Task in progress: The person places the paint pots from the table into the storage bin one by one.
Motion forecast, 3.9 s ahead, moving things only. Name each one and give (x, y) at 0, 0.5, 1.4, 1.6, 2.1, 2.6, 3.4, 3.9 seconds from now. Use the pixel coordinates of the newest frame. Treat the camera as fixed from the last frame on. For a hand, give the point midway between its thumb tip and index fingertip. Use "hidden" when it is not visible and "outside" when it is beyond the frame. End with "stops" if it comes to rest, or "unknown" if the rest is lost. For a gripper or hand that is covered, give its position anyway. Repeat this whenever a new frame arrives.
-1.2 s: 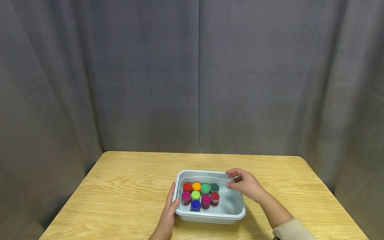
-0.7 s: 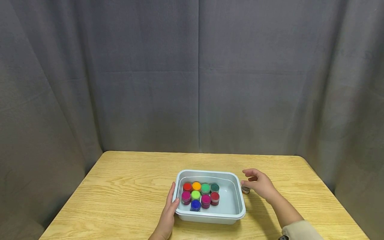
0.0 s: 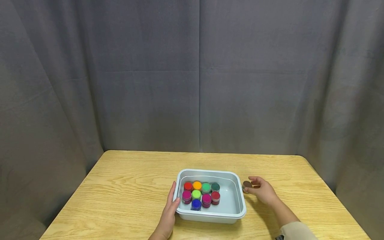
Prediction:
brown paint pot: (247, 187) (247, 186) (248, 176) (245, 174) (229, 182) (215, 193) (208, 202) (207, 203)
right hand: (244, 179) (243, 181) (243, 171) (241, 169) (226, 177) (212, 188) (206, 198) (205, 199)

